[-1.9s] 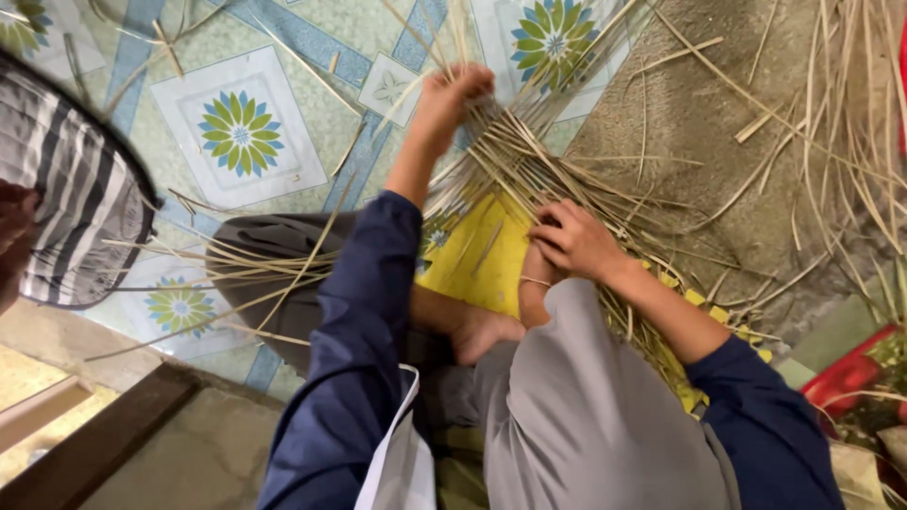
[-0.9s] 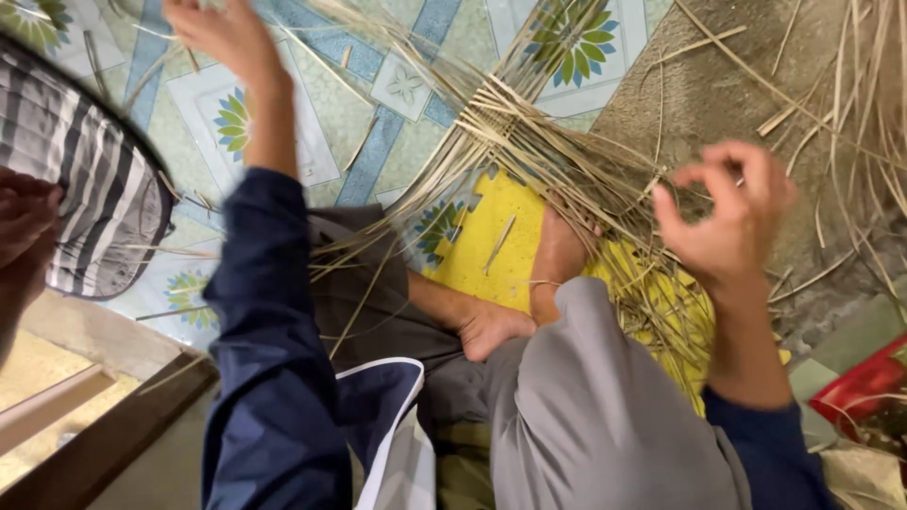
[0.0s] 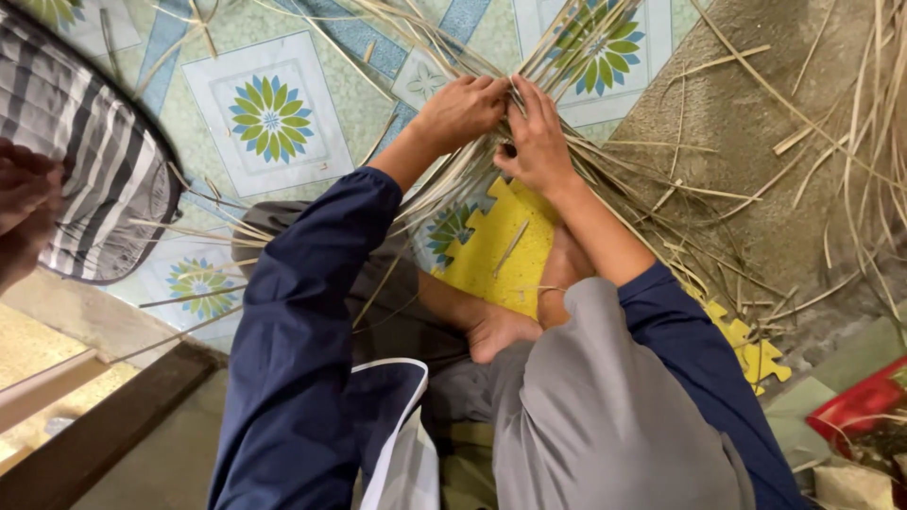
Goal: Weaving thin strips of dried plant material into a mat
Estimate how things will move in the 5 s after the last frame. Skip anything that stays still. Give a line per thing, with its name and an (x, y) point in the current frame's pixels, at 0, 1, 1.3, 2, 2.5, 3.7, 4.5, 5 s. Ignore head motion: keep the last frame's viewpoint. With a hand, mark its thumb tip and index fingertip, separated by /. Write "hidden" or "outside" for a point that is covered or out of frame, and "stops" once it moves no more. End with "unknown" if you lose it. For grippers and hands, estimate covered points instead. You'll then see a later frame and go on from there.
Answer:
partly woven mat of dried strips: (507, 119) (510, 132) (512, 130) (524, 126) (515, 125) (526, 126) stops
left hand: (490, 107)/(497, 96) (504, 159)/(484, 121) (503, 152)/(483, 119) (519, 139)/(496, 97) (517, 130)/(498, 93) (520, 119)/(520, 103) (663, 188)/(691, 165) (604, 143)/(628, 128)
right hand: (498, 146)/(506, 93) (536, 105)/(503, 92) (543, 114)/(504, 85) (560, 113)/(549, 110) (511, 105)/(508, 91) (771, 125)/(771, 122) (811, 149)/(788, 159) (821, 166)/(810, 170)

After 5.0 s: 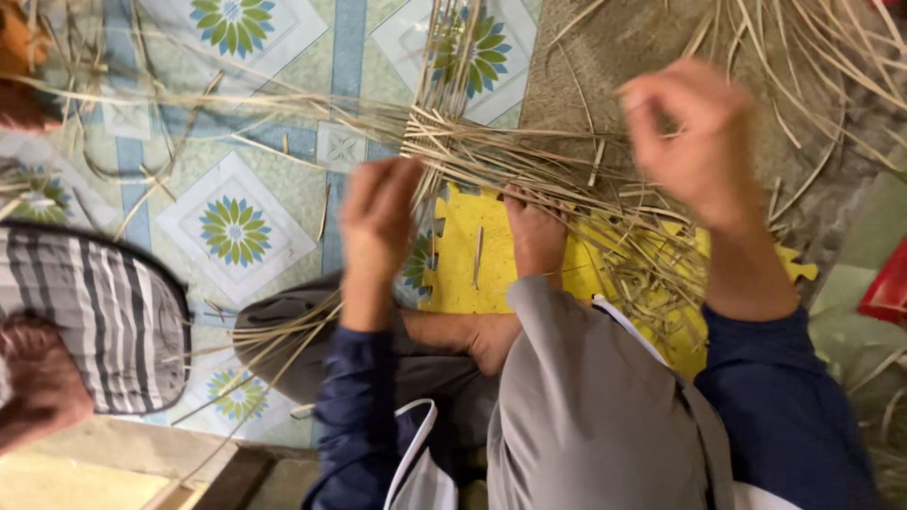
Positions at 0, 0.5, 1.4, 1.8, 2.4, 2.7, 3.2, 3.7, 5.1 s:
single thin dried strip: (524, 127) (392, 145) (322, 165) (363, 144) (378, 139) (382, 140) (380, 134) (383, 131) (379, 140)
left hand: (413, 173)/(419, 154) (288, 229)/(290, 221) (258, 286)/(254, 278) (372, 169)/(356, 150) (373, 165)/(373, 167) (379, 165)/(376, 169) (382, 151)/(369, 159) (378, 148)/(378, 145) (378, 154)/(377, 144)
right hand: (634, 90)/(626, 98) (488, 43)/(485, 11) (375, 55)/(377, 60) (367, 127)/(359, 126) (380, 107)/(383, 107) (387, 105)/(387, 105) (383, 116)/(382, 110) (389, 118)/(386, 113) (395, 137)/(380, 135)

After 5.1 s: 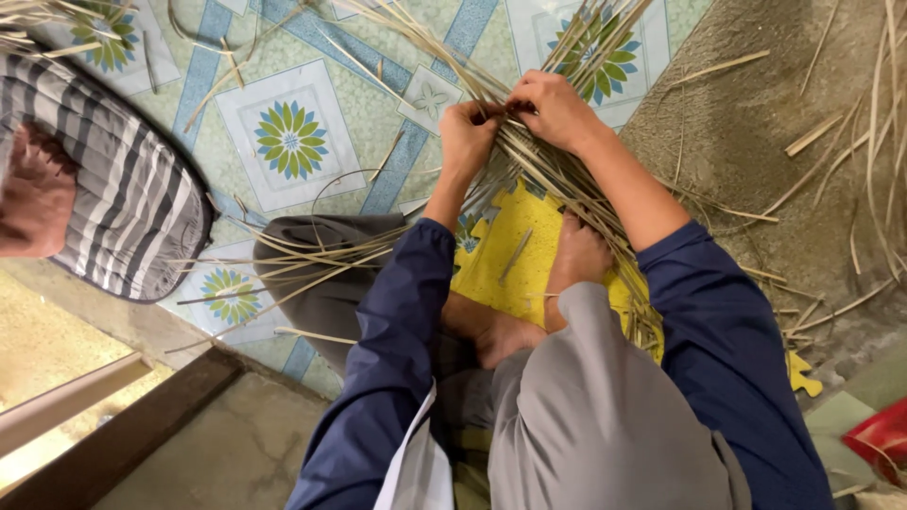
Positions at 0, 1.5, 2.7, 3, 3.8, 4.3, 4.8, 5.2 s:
left hand: (496, 121)/(499, 112) (501, 118)/(489, 112) (508, 117)/(486, 103) (510, 114)/(488, 100) (522, 125)/(512, 99) (511, 119)/(495, 100) stops

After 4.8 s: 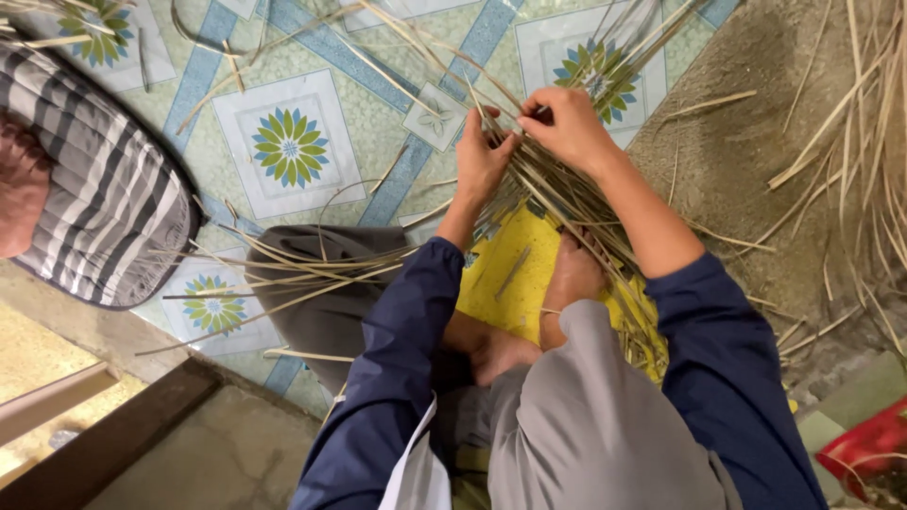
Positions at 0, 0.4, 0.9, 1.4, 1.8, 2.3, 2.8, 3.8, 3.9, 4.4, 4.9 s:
left hand: (515, 138)/(496, 113) (514, 140)/(500, 113) (509, 141)/(498, 115) (513, 143)/(498, 120) (508, 141)/(498, 117) (508, 142)/(490, 116) (513, 143)/(515, 144) (510, 145)/(511, 142) (510, 145)/(512, 142) (493, 109)/(491, 106) (305, 16)/(276, 3)
right hand: (523, 123)/(521, 114) (527, 136)/(526, 126) (536, 144)/(526, 134) (541, 147)/(528, 138) (539, 156)/(525, 141) (528, 166)/(526, 154) (529, 166)/(528, 156) (534, 161)/(528, 151) (533, 161)/(530, 157) (518, 173)/(531, 160) (507, 183)/(519, 152)

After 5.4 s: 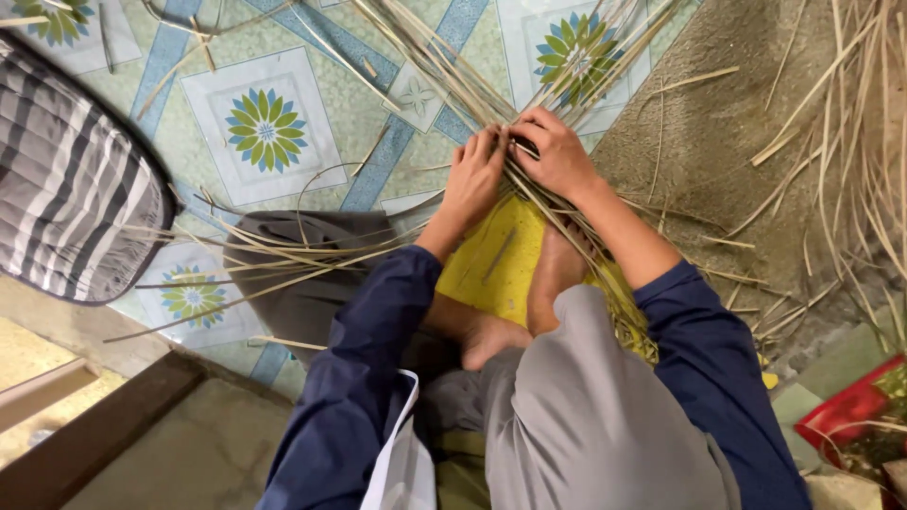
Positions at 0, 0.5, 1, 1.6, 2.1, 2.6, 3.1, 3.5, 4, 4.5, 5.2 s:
partly woven mat of dried strips: (513, 150) (524, 150) (532, 158) (533, 154) (530, 153) (528, 153) (527, 151) (526, 150) (530, 147) stops
left hand: (500, 162)/(509, 127) (504, 169)/(511, 129) (510, 169)/(518, 135) (509, 170)/(518, 132) (507, 171)/(515, 139) (507, 169)/(514, 138) (510, 173)/(515, 142) (510, 173)/(514, 141) (509, 174)/(520, 138) (506, 174)/(520, 147) (503, 161)/(519, 131)
right hand: (509, 148)/(509, 131) (538, 193)/(532, 189) (534, 126)/(524, 127) (534, 133)/(521, 121) (515, 110)/(511, 114) (490, 110)/(489, 110) (482, 93)/(482, 86) (484, 81)/(485, 86) (508, 101)/(512, 105) (529, 141)/(532, 137) (535, 133)/(529, 118)

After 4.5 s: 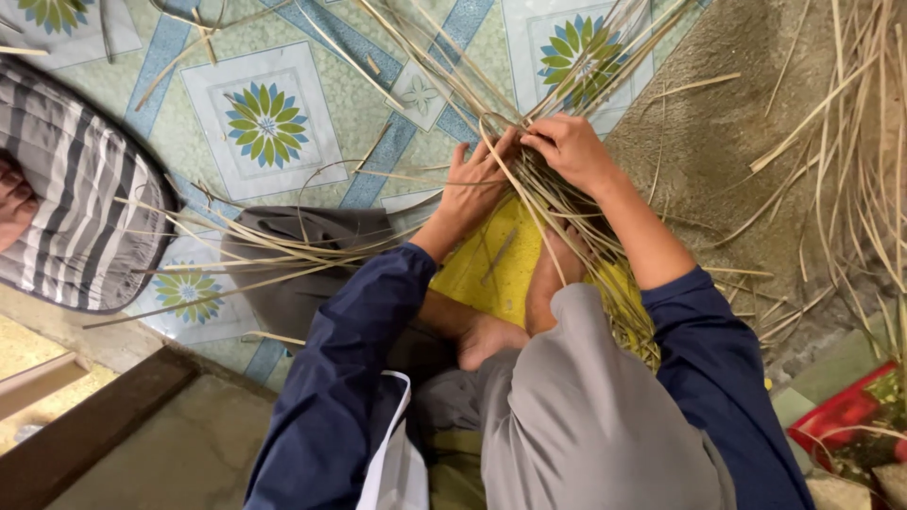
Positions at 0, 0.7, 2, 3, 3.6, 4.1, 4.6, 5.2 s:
partly woven mat of dried strips: (530, 153) (530, 148) (525, 140) (528, 145) (515, 143) (528, 140) (529, 144) (509, 146)
left hand: (503, 173)/(516, 145) (499, 159)/(515, 130) (510, 158)/(516, 129) (501, 157)/(521, 115) (505, 156)/(509, 139) (505, 162)/(528, 117) (502, 156)/(530, 118) (478, 138)/(467, 120)
right hand: (525, 140)/(528, 136) (532, 132)/(526, 117) (469, 67)/(470, 67) (533, 125)/(532, 118) (509, 139)/(506, 131) (591, 106)/(600, 54) unknown

